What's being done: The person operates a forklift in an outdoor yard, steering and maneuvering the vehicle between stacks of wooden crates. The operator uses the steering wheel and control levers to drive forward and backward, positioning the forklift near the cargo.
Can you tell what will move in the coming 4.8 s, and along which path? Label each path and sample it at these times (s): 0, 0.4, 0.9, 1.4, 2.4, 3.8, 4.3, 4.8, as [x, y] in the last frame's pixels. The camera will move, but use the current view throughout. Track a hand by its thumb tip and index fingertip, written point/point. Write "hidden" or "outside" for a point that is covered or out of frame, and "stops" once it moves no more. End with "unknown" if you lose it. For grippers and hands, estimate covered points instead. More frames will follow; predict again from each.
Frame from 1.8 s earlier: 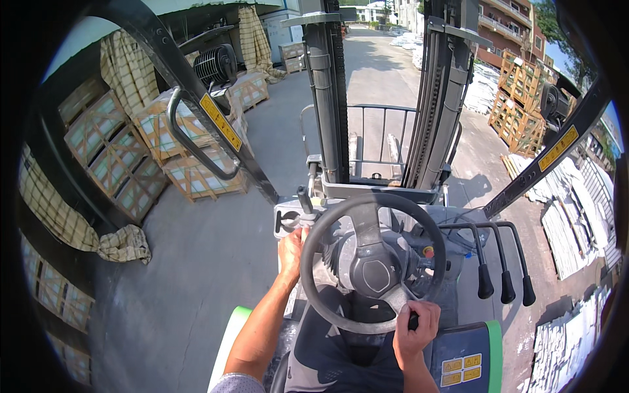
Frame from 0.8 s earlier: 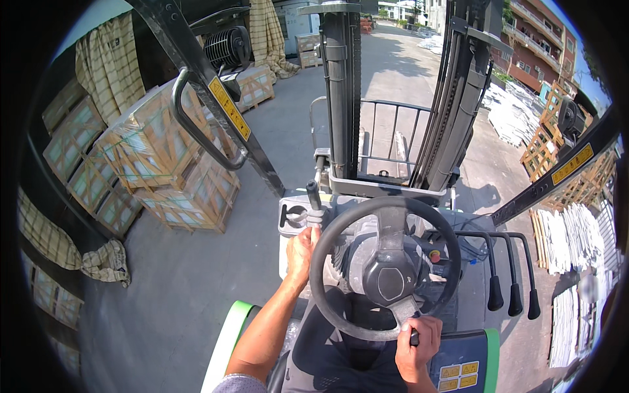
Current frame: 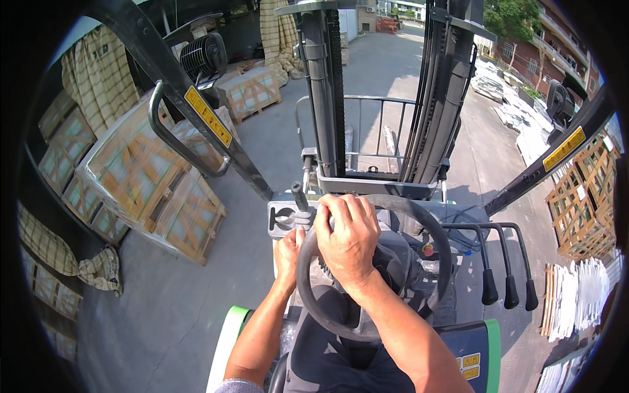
black steering wheel with knob: [374, 268] [378, 246] [377, 231] [376, 216] [374, 212] [372, 210] [369, 206] [364, 208]
black-knobbed hydraulic lever: [511, 291] [511, 291] [511, 291] [511, 291] [511, 291] [494, 189] [484, 206] [484, 206]
green and gray forklift: [375, 210] [380, 184] [379, 168] [378, 153] [395, 150] [389, 144] [385, 148] [389, 153]
left hand: [302, 229]/[304, 243] [314, 202]/[319, 221] [311, 191]/[316, 206] [313, 178]/[317, 190] [308, 191]/[309, 194] [313, 185]/[312, 194] [311, 186]/[311, 192] [307, 183]/[308, 193]
right hand: [328, 206]/[327, 203] [300, 246]/[302, 237] [421, 248]/[423, 243] [432, 182]/[433, 175] [429, 210]/[435, 201] [488, 170]/[500, 158] [407, 226]/[407, 217] [326, 154]/[330, 151]

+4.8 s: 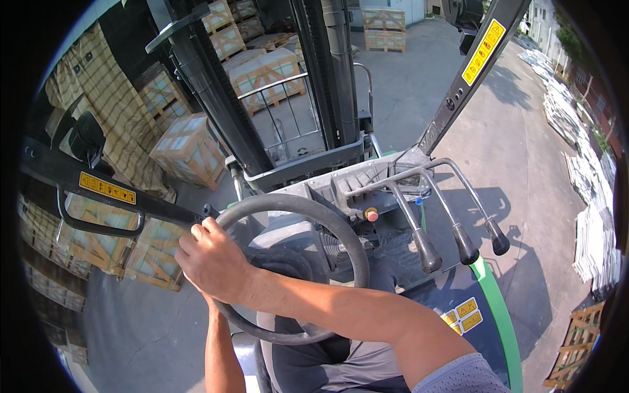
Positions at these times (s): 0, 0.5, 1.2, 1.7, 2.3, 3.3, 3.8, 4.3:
black steering wheel with knob: [290, 270] [290, 269] [286, 264] [282, 265] [284, 257] [273, 242] [273, 240] [277, 237]
green and gray forklift: [310, 194] [302, 191] [299, 188] [287, 193] [282, 186] [277, 167] [270, 178] [273, 171]
left hand: [211, 260]/[218, 267] [213, 258]/[217, 266] [209, 254]/[214, 259] [213, 254]/[219, 256] [212, 246]/[216, 252] [206, 231]/[210, 234] [206, 229]/[211, 229] [208, 224]/[215, 228]
right hand: [190, 264]/[192, 258] [310, 339]/[306, 333] [195, 218]/[200, 216] [309, 224]/[308, 218] [249, 186]/[249, 178] [217, 171]/[214, 165] [308, 244]/[305, 236] [310, 260]/[309, 254]

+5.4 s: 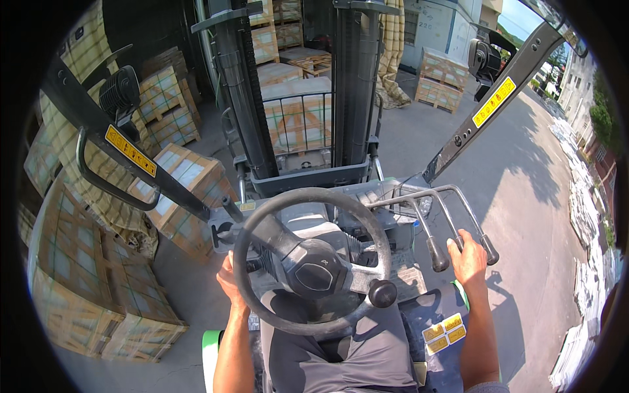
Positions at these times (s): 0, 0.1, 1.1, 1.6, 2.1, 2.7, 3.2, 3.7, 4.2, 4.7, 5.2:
black steering wheel with knob: [313, 262] [313, 262] [313, 262] [313, 262] [315, 260] [308, 257] [362, 327] [378, 324] [387, 350] [389, 353] [389, 342]
black-knobbed hydraulic lever: [464, 251] [464, 251] [456, 275] [456, 269] [505, 298] stops
plastic-wrapped wooden crate: [298, 115] [298, 115] [298, 115] [298, 115] [298, 115] [298, 115] [328, 129] [354, 154] [358, 172] [368, 174] [385, 176]
green and gray forklift: [314, 202] [313, 204] [315, 206] [315, 206] [315, 206] [343, 201] [349, 265] [367, 275] [370, 303] [381, 314] [391, 299]
left hand: [232, 252]/[239, 260] [234, 252]/[241, 261] [233, 253]/[239, 264] [235, 254]/[240, 263] [245, 256]/[243, 262] [243, 267]/[243, 276] [274, 334]/[270, 331] [298, 343]/[298, 344] [306, 363]/[306, 363] [316, 370]/[310, 373] [321, 364]/[319, 365]
right hand: [451, 242]/[461, 232] [453, 246]/[462, 236] [448, 273]/[457, 262] [450, 270]/[459, 257] [375, 295]/[384, 275] [368, 214]/[372, 214] [290, 313]/[295, 314] outside [466, 345]/[467, 342] outside outside

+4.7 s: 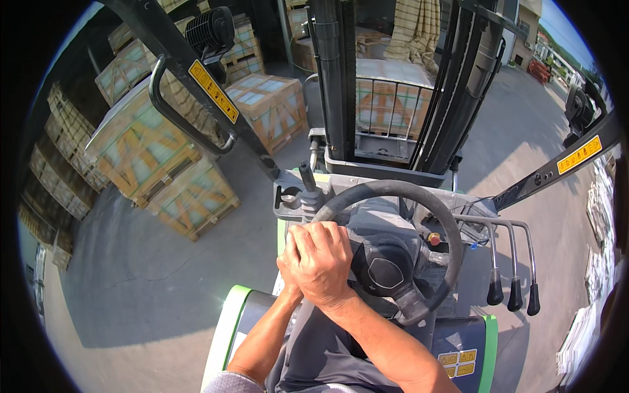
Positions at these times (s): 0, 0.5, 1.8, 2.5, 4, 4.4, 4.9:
black steering wheel with knob: [383, 260] [387, 257] [315, 273] [255, 324] [201, 341] [212, 337] [205, 280]
plastic-wrapped wooden crate: [391, 98] [400, 100] [357, 105] [306, 144] [326, 175] [298, 189] [302, 148]
green and gray forklift: [381, 203] [395, 200] [306, 208] [240, 253] [215, 294] [207, 290] [224, 257]
left hand: [313, 248]/[306, 250] [319, 244]/[317, 247] [239, 233]/[245, 239] [203, 262]/[210, 269] [178, 256]/[188, 264] [178, 249]/[186, 259] [180, 215]/[189, 224]
right hand: [295, 235]/[296, 229] [374, 323]/[378, 320] [245, 328]/[243, 327] [183, 350]/[186, 349] [129, 268]/[127, 265] [137, 310]/[132, 309] [161, 316]/[155, 315]

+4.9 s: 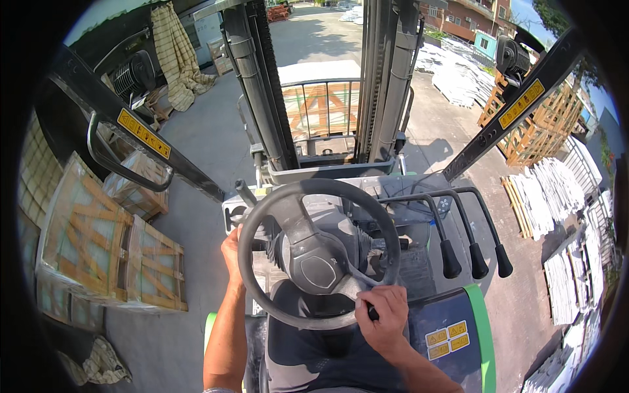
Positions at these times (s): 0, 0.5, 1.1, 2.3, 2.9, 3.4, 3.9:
black steering wheel with knob: [318, 255] [322, 247] [308, 220] [328, 151] [325, 130] [329, 127] [315, 116]
plastic-wrapped wooden crate: [320, 100] [319, 91] [312, 86] [333, 60] [332, 54] [326, 54] [300, 54]
green and gray forklift: [330, 198] [322, 190] [316, 174] [335, 131] [336, 117] [326, 108] [305, 104]
left hand: [242, 225]/[253, 232] [255, 208]/[263, 220] [256, 187]/[264, 201] [286, 143]/[289, 156] [286, 131]/[290, 143] [288, 124]/[291, 135] [283, 121]/[285, 132]
right hand: [355, 292]/[356, 289] [298, 314]/[298, 312] [374, 232]/[376, 227] [303, 114]/[306, 112] [299, 103]/[302, 101] [368, 109]/[369, 108] [328, 77]/[329, 75]

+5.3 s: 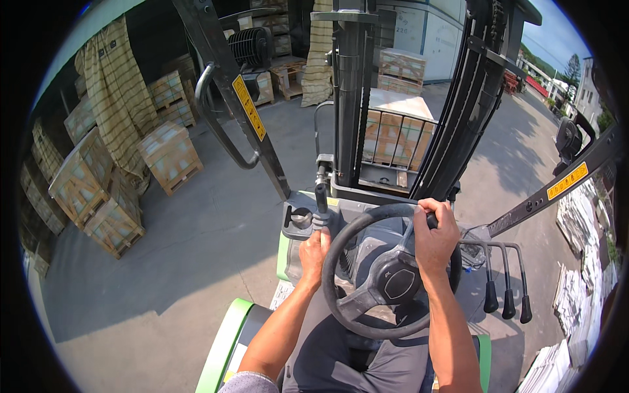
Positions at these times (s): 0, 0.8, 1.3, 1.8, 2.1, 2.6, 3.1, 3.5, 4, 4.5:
black steering wheel with knob: [392, 272] [504, 317] [490, 372] [472, 388] outside outside outside outside [258, 370] [231, 357]
plastic-wrapped wooden crate: [398, 129] [530, 179] [530, 256] [518, 270] [467, 307] [262, 270] [222, 244] [202, 245] [208, 213] [179, 202]
green and gray forklift: [385, 222] [486, 266] [469, 328] [447, 342] [413, 369] [309, 344] [278, 332] [273, 321] [265, 312] [235, 296]
left hand: [327, 230]/[327, 242] [410, 282]/[408, 294] [411, 334]/[406, 339] [370, 349]/[371, 351] [311, 374]/[317, 375] [220, 344]/[230, 345] [206, 332]/[218, 337] [200, 323]/[211, 325] [199, 306]/[210, 310] [192, 292]/[202, 301]
right hand: [423, 211]/[426, 205] [520, 258]/[525, 256] [530, 316]/[533, 313] [514, 332]/[517, 330] [485, 386]/[490, 385] outside outside [183, 354]/[185, 353] outside [287, 358]/[286, 356]

